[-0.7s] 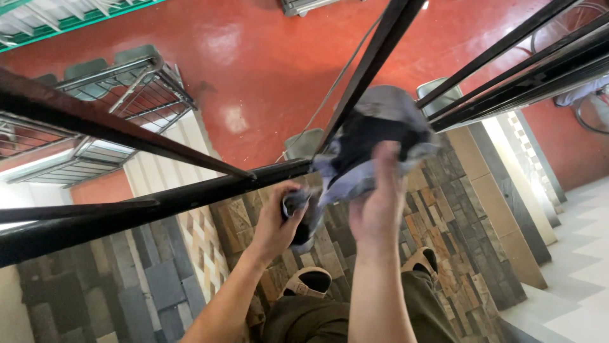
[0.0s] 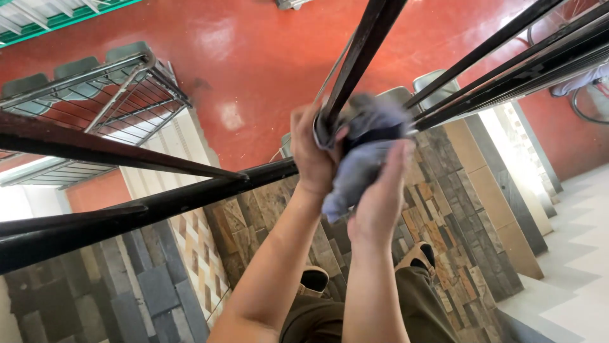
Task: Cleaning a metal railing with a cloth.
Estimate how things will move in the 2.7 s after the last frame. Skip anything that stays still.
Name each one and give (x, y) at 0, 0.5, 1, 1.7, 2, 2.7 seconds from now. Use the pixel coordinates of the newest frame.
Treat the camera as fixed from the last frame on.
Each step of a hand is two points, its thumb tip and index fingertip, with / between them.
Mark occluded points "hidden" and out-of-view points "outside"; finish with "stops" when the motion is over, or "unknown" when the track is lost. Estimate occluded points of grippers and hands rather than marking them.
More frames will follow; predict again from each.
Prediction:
small gray and black cloth: (326, 129) (303, 172) (375, 67) (273, 191) (272, 192) (293, 193)
bunched black and lavender cloth: (369, 154) (381, 169) (385, 181) (410, 177) (395, 177) (410, 192)
left hand: (353, 132)/(322, 102) (301, 159)/(306, 148) (390, 102)/(335, 34) (286, 205)/(283, 174) (296, 193)/(298, 171) (313, 216)/(312, 179)
right hand: (403, 131)/(383, 117) (420, 165)/(407, 163) (419, 173)/(401, 161) (450, 174)/(428, 150) (441, 180)/(427, 162) (462, 181)/(443, 173)

